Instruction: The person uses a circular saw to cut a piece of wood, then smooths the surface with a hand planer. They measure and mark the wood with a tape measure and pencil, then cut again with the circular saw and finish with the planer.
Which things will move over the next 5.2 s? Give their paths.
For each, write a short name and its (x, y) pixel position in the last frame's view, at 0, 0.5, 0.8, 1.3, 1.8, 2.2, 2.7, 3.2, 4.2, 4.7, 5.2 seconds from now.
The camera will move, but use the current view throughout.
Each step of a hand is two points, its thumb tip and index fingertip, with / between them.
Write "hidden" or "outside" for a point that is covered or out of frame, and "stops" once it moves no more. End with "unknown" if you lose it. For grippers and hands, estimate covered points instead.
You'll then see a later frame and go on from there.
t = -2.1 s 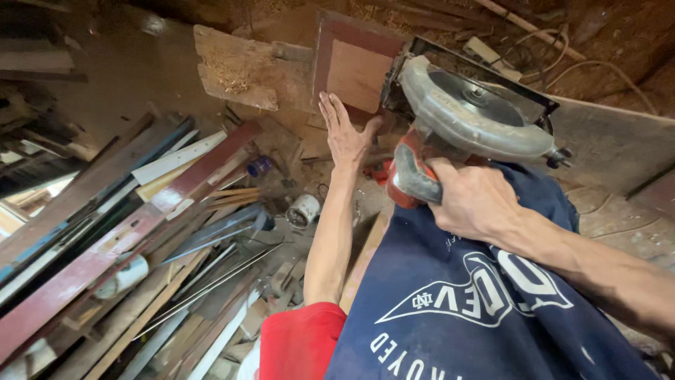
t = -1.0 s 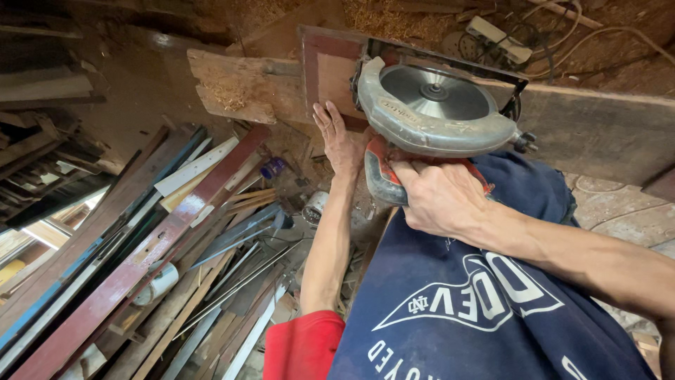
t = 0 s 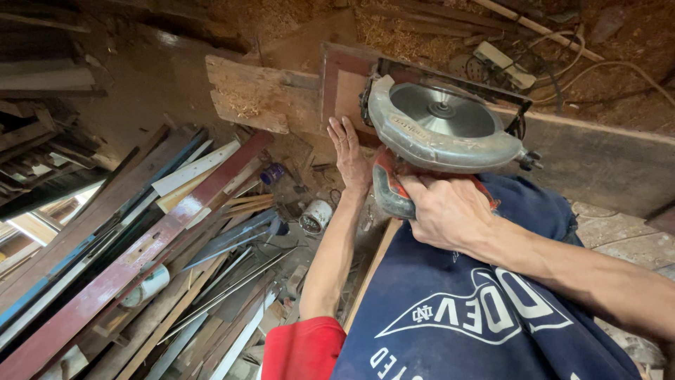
circular saw with grey blade guard: (441, 132) (431, 124) (427, 118) (421, 116) (416, 113) (408, 114) (398, 113) (394, 108) (380, 100) (367, 101) (360, 97)
square reddish wooden panel: (352, 93) (344, 88) (341, 87) (338, 84) (334, 85) (330, 87) (326, 86) (331, 73) (388, 70) (419, 68) (419, 68)
left hand: (385, 146)/(343, 118) (380, 141)/(340, 117) (379, 140)/(341, 116) (378, 139)/(345, 119) (372, 141)/(370, 129) (371, 143)/(363, 129) (366, 141)/(356, 125) (372, 141)/(358, 120) (355, 149)/(361, 123) (354, 158)/(356, 130) (356, 158)/(355, 134)
right hand: (416, 211)/(404, 181) (411, 205)/(398, 178) (409, 202)/(396, 173) (408, 202)/(389, 169) (404, 203)/(385, 168) (396, 206)/(377, 165) (387, 201)/(371, 169) (384, 197)/(366, 163) (377, 198)/(351, 154) (365, 190)/(340, 157) (362, 186)/(343, 157)

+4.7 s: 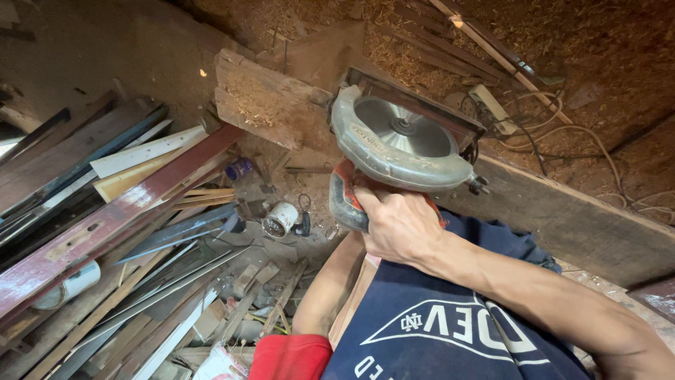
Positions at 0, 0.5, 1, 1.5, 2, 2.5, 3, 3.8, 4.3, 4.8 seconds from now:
circular saw with grey blade guard: (401, 146) (395, 140) (377, 130) (381, 211) (322, 339) (312, 280) (308, 203) (323, 193) stops
red electric hand planer: hidden hidden hidden (356, 204) (356, 204) (356, 204) (356, 204) (325, 248) (309, 289) (355, 344)
square reddish wooden panel: (451, 127) (452, 126) (451, 130) hidden hidden hidden hidden hidden hidden (340, 304)
left hand: (365, 186)/(375, 160) (367, 187)/(373, 164) (374, 189)/(376, 168) (375, 212)/(359, 198) (337, 305)/(335, 300) (350, 331)/(350, 329) (339, 295)/(341, 293) (352, 311)/(355, 309) (347, 326)/(348, 324) (328, 296)/(325, 291)
right hand: (372, 226)/(358, 187) (370, 220)/(361, 188) (354, 208)/(339, 175) (378, 279)/(365, 250) outside/(329, 367) (313, 303)/(312, 288) (330, 231)/(321, 224) (333, 261)/(336, 257) (306, 300)/(307, 285) (360, 368)/(362, 353)

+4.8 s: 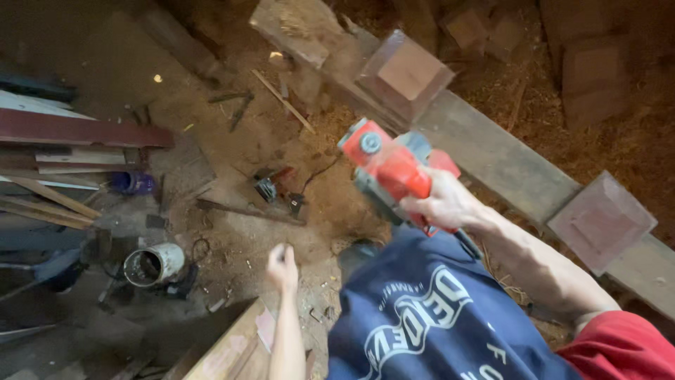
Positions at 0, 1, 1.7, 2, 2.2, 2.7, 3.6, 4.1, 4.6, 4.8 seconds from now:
red electric hand planer: (399, 174) (523, 133) (524, 136) (541, 125) (542, 112) (494, 121) (460, 32) (492, 117) (469, 92) (459, 53)
square reddish wooden panel: (406, 76) (418, 61) (429, 3) (452, 29) (430, 59) (426, 58) (430, 101) (409, 65) (409, 62) (395, 66)
left hand: (289, 245)/(283, 242) (370, 131)/(393, 93) (404, 68)/(384, 28) (432, 98)/(400, 66) (432, 114)/(394, 93) (464, 121)/(446, 97) (438, 138)/(404, 111) (421, 126)/(386, 107) (425, 132)/(401, 115) (417, 139)/(400, 125)
right hand: (408, 207)/(404, 195) (521, 151)/(521, 144) (523, 150)/(524, 146) (548, 147)/(548, 136) (564, 153)/(562, 139) (506, 155)/(507, 145) (467, 37)/(464, 33) (513, 149)/(504, 131) (482, 120)/(470, 97) (467, 79)/(463, 70)

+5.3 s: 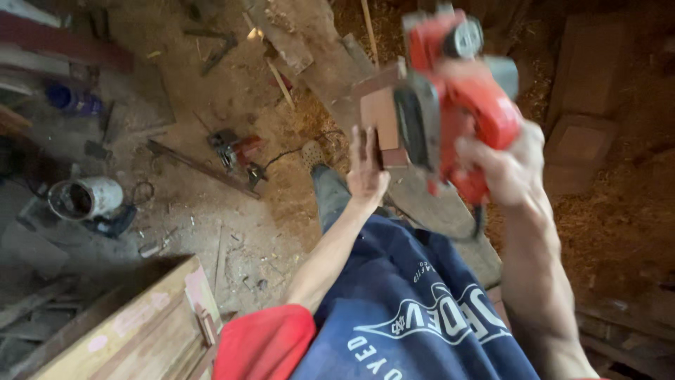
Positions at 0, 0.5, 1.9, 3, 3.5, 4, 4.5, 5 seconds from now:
red electric hand planer: (456, 103) (519, 185) (448, 102) (465, 152) (465, 152) (465, 152) (290, 136) (397, 226)
square reddish wooden panel: (382, 116) (384, 107) (374, 171) hidden hidden hidden hidden hidden
square reddish wooden panel: (505, 294) (505, 294) (505, 294) (505, 294) (586, 227) (381, 144) (240, 202) (321, 153)
left hand: (378, 168)/(369, 131) (362, 149)/(374, 114) (375, 212)/(366, 187) (537, 178)/(528, 167) (545, 214)/(521, 194) (328, 167)/(327, 147) (245, 244)/(234, 234) (310, 186)/(301, 180)
right hand: (465, 144)/(465, 119) (513, 206)/(517, 192) (439, 126)/(433, 105) (581, 218)/(585, 215) (579, 263)/(580, 265) (442, 130)/(436, 121) (306, 117)/(301, 104) (425, 208)/(416, 209)

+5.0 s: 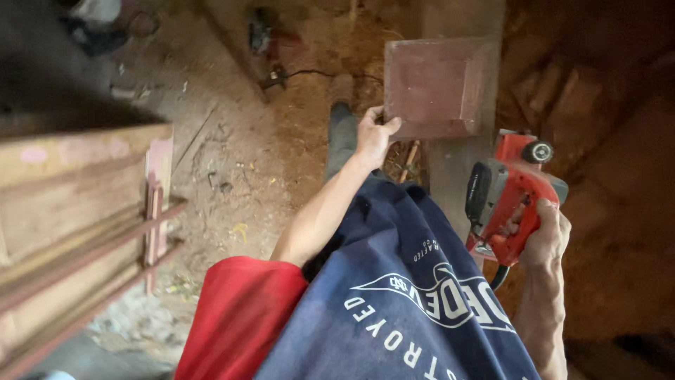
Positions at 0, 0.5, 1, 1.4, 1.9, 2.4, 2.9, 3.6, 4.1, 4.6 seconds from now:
red electric hand planer: (515, 198) (551, 159) (554, 135) (560, 109) (583, 76) (599, 172) (570, 161) (576, 167) (526, 133) (537, 93)
square reddish wooden panel: (439, 89) (514, 85) (528, 92) (496, 70) (488, 71) (525, 81) (520, 86) (518, 90) (514, 74) (494, 55)
left hand: (399, 116)/(392, 105) (465, 66)/(446, 43) (467, 92)/(470, 56) (468, 94)/(480, 54) (459, 97)/(487, 55) (485, 93)/(472, 70) (477, 85)/(456, 41) (470, 85)/(456, 47) (457, 68)/(460, 33) (454, 75)/(462, 40)
right hand: (547, 197)/(521, 195) (520, 200)/(523, 190) (521, 170)/(523, 164) (532, 145)/(539, 146) (552, 97)/(567, 82) (569, 204)/(577, 196) (539, 195)/(553, 183) (533, 201)/(542, 197) (499, 168)/(507, 155) (507, 139)/(511, 138)

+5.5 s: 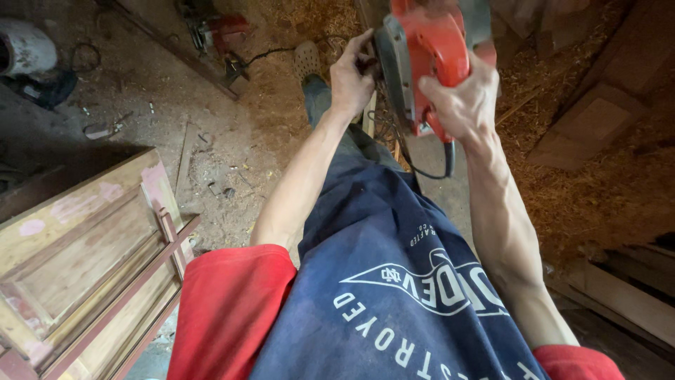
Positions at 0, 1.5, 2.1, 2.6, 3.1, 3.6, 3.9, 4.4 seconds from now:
red electric hand planer: (432, 55) (460, 43) (513, 150) (516, 162) (430, 120) (432, 78) (431, 67) (426, 49)
square reddish wooden panel: (378, 37) (391, 51) (406, 29) (414, 29) (420, 27) (403, 1) (380, 7) (377, 10)
left hand: (372, 67)/(370, 30) (387, 74)/(374, 59) (465, 54)/(446, 21) (366, 49)/(356, 41) (364, 32)/outside (360, 41)/outside (365, 42)/(365, 2) (355, 52)/(366, 5)
right hand: (427, 78)/(437, 65) (452, 61)/(462, 49) (507, 174)/(520, 149) (504, 186)/(512, 175) (424, 166)/(427, 148) (432, 126)/(431, 111) (431, 109)/(437, 102) (429, 69)/(438, 62)

